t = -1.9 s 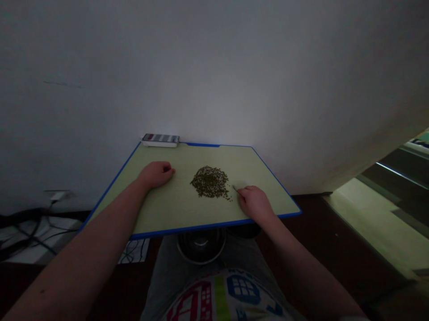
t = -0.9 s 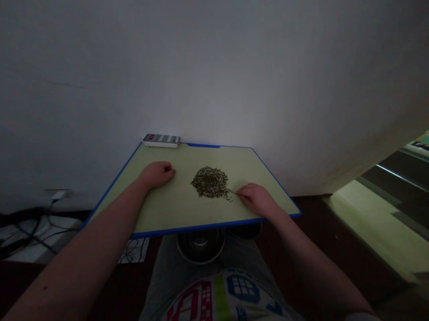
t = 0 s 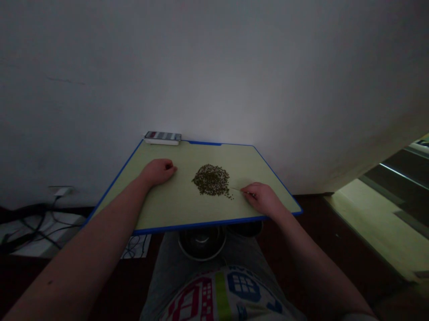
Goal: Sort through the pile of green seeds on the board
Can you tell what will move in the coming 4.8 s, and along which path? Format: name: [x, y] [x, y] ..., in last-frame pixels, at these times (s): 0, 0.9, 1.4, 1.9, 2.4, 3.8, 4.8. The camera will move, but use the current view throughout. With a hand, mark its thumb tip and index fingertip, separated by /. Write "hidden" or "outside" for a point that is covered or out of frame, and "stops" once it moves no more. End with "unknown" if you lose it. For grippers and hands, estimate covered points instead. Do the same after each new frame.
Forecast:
clear plastic protractor: [239, 190] [246, 190] [244, 185] [235, 191] [240, 196] [235, 198] [242, 205]
right hand: [246, 194]/[240, 194] [250, 195]/[247, 194] [248, 190]/[244, 189] [241, 195]/[234, 194] [245, 199]/[239, 199] [238, 201]/[232, 202] [247, 208]/[241, 208]

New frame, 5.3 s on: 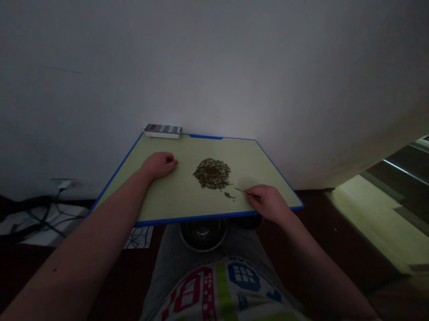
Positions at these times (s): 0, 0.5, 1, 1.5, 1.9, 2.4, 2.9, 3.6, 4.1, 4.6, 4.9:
clear plastic protractor: [243, 191] [239, 201] [246, 193] [243, 189] [256, 176] [250, 190] [248, 177] [251, 191] [244, 190] [240, 192] [234, 193]
right hand: [248, 196]/[243, 196] [244, 204]/[237, 204] [251, 200]/[246, 199] [247, 194]/[243, 195] [260, 180]/[256, 179] [255, 193]/[250, 192] [251, 181]/[247, 180] [252, 193]/[251, 188] [248, 189]/[242, 182] [243, 190]/[233, 183] [241, 193]/[231, 186]

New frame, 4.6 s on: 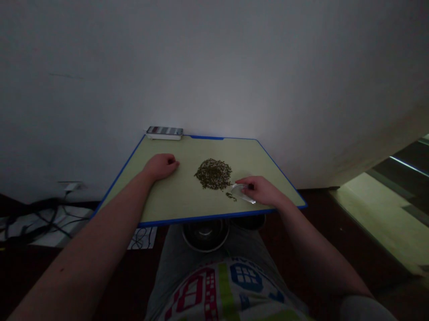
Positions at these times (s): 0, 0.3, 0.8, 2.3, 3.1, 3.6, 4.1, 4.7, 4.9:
clear plastic protractor: [241, 193] [236, 193] [229, 199] [246, 196] [227, 199] [222, 205] [219, 209] [202, 182] [201, 182]
right hand: [244, 190]/[235, 183] [242, 193]/[233, 186] [233, 196]/[226, 188] [246, 194]/[244, 189] [231, 199]/[225, 192] [229, 205]/[222, 198] [225, 210]/[217, 202] [210, 180]/[200, 174] [208, 182]/[198, 179]

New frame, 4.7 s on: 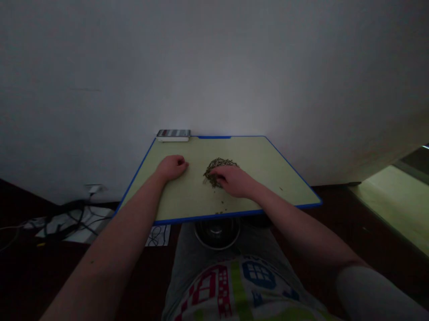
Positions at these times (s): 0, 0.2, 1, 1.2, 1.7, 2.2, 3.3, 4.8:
clear plastic protractor: [211, 181] [210, 181] [217, 204] [217, 206] [220, 207] [251, 197] [244, 188] [238, 190]
right hand: [219, 178]/[209, 173] [217, 180]/[208, 178] [223, 199]/[213, 197] [223, 201]/[213, 198] [227, 203]/[217, 200] [258, 195]/[251, 191] [251, 188]/[244, 183] [244, 186]/[234, 181]

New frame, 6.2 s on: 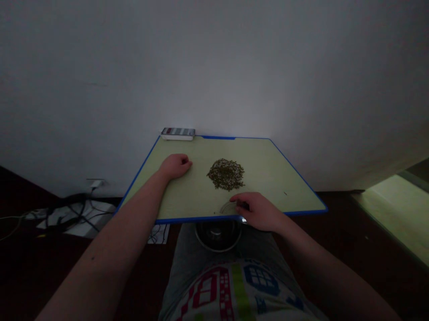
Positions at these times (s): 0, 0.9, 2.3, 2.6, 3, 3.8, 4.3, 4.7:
clear plastic protractor: [231, 210] [218, 209] [248, 191] [256, 191] [263, 189] [264, 190] [258, 193] [258, 190]
right hand: [239, 208]/[229, 203] [225, 204]/[214, 201] [256, 201]/[247, 195] [264, 198]/[254, 193] [269, 196]/[262, 191] [273, 195]/[265, 192] [265, 201]/[256, 196] [264, 199]/[255, 195]

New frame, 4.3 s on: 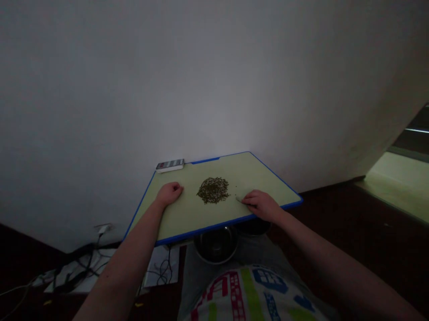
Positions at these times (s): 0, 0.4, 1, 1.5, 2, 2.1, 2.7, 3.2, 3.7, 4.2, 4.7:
clear plastic protractor: [241, 200] [241, 197] [243, 192] [245, 189] [240, 188] [241, 189] [242, 193] [240, 196] [241, 193] [242, 191] [239, 194]
right hand: [248, 205]/[240, 203] [247, 204]/[239, 202] [250, 196]/[244, 194] [250, 192]/[244, 190] [246, 190]/[241, 188] [247, 191]/[241, 190] [249, 195]/[244, 194] [247, 199]/[241, 198] [247, 195]/[241, 195] stops

